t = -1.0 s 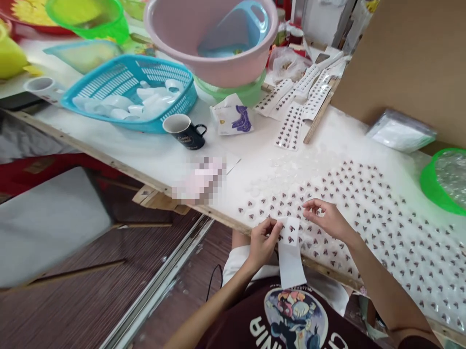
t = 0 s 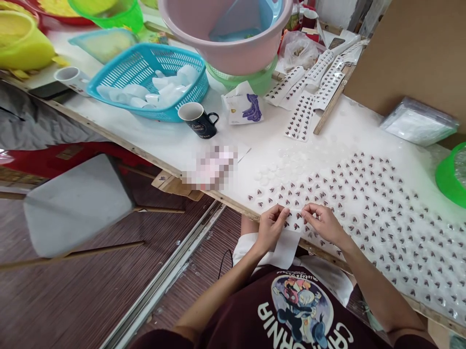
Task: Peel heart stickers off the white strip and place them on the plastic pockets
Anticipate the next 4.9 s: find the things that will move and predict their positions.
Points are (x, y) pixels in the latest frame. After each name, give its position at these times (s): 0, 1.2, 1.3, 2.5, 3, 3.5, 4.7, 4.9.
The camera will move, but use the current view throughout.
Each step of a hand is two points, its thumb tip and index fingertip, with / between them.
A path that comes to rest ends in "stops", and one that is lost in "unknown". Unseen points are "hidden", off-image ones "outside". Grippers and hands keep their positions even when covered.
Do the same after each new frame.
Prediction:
white sticker backing strip: (288, 240) (286, 253) (285, 249) (289, 237) (288, 234) (288, 236) (291, 239) (291, 239)
right hand: (300, 212)/(303, 221) (293, 205)/(297, 187) (292, 205)/(295, 188) (361, 136)/(372, 128) (356, 137)/(364, 128) (356, 139)/(357, 142) (296, 205)/(299, 196) (294, 209)/(299, 208)

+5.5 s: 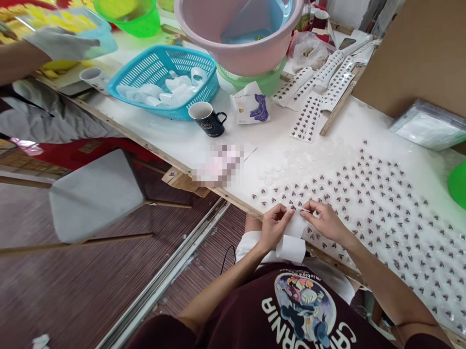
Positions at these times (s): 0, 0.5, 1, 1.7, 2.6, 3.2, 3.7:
white sticker backing strip: (293, 238) (291, 236) (293, 235) (293, 230) (293, 231) (277, 240) (146, 102)
left hand: (293, 210)/(287, 219) (293, 209)/(286, 219) (291, 210)/(287, 218) (291, 209)/(285, 219) (291, 210)/(287, 220) (271, 209)/(272, 207) (114, 84)/(92, 78)
right hand: (301, 212)/(303, 217) (308, 203)/(308, 201) (323, 177)/(330, 164) (355, 150)/(360, 139) (354, 154)/(354, 157) (349, 160)/(351, 162) (349, 173)/(350, 175)

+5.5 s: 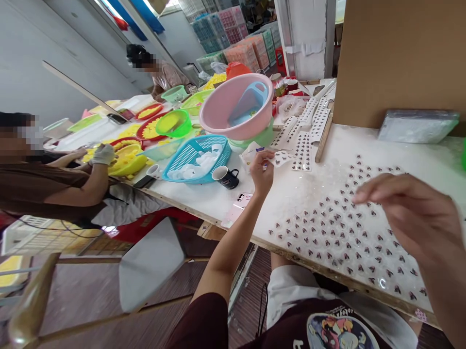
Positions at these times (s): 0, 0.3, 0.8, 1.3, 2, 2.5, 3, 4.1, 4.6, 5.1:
white strip full of heart stickers: (280, 158) (270, 194) (277, 220) (273, 259) (282, 260) (284, 256) (285, 257) (289, 258) stops
left hand: (270, 162)/(273, 160) (247, 172)/(248, 178) (256, 233)/(254, 235) (257, 270)/(250, 256) (279, 253)/(279, 256) (279, 247)/(280, 253) (279, 245)/(280, 254) (284, 248)/(286, 258) stops
right hand: (372, 199)/(363, 197) (300, 221)/(299, 198) (300, 223)/(301, 214) (279, 253)/(279, 247) (288, 256)/(288, 257) (292, 251)/(292, 249) (293, 247)/(295, 250) (290, 209)/(294, 199) (292, 210)/(289, 201) (281, 208)/(283, 210)

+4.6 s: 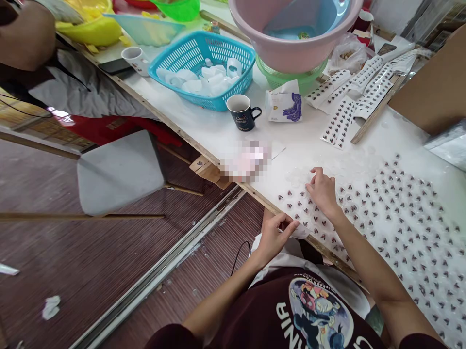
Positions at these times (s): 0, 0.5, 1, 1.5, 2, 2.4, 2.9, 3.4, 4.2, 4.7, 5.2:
white strip full of heart stickers: (300, 232) (300, 231) (300, 231) (287, 232) (280, 227) (285, 225) (288, 225) (292, 231) (291, 222) stops
left hand: (299, 222)/(294, 230) (298, 222)/(294, 231) (297, 222)/(293, 231) (285, 209)/(284, 216) (295, 210)/(290, 209) (286, 202)/(291, 198) (292, 206)/(288, 211) (296, 210)/(289, 219) stops
right hand: (309, 184)/(310, 173) (301, 178)/(301, 180) (297, 182)/(296, 182) (299, 199)/(296, 202) (291, 216)/(287, 206) (294, 210)/(296, 214) (300, 206)/(299, 208) (297, 206)/(300, 191) (319, 181)/(324, 170) (318, 184)/(318, 170) (333, 176)/(332, 178)

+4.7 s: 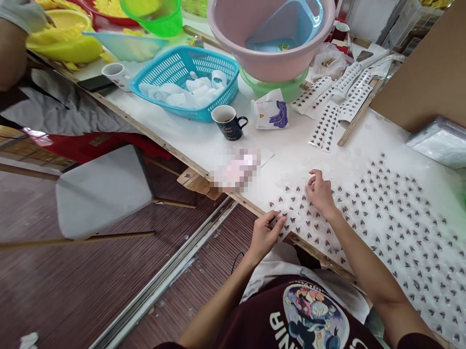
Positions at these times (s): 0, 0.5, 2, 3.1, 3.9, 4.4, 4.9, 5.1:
right hand: (309, 188)/(308, 174) (322, 179)/(322, 181) (291, 212)/(292, 217) (289, 208)/(290, 194) (283, 180)/(280, 168) (283, 174)/(282, 168) (287, 174)/(286, 176) (285, 174)/(284, 173)

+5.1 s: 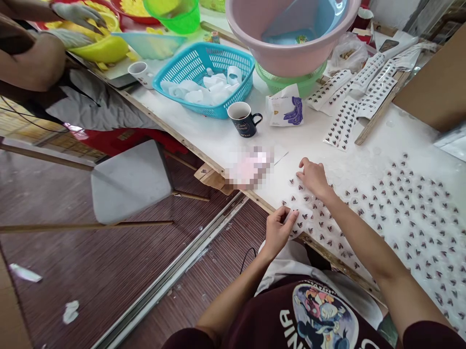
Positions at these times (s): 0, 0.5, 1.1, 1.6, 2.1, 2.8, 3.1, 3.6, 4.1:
right hand: (298, 172)/(298, 171) (300, 211)/(303, 209) (310, 207)/(311, 209) (307, 197)/(312, 183) (309, 178)/(312, 166) (311, 174)/(311, 165) (313, 166)/(313, 168) (309, 169)/(308, 172) (308, 174)/(307, 179)

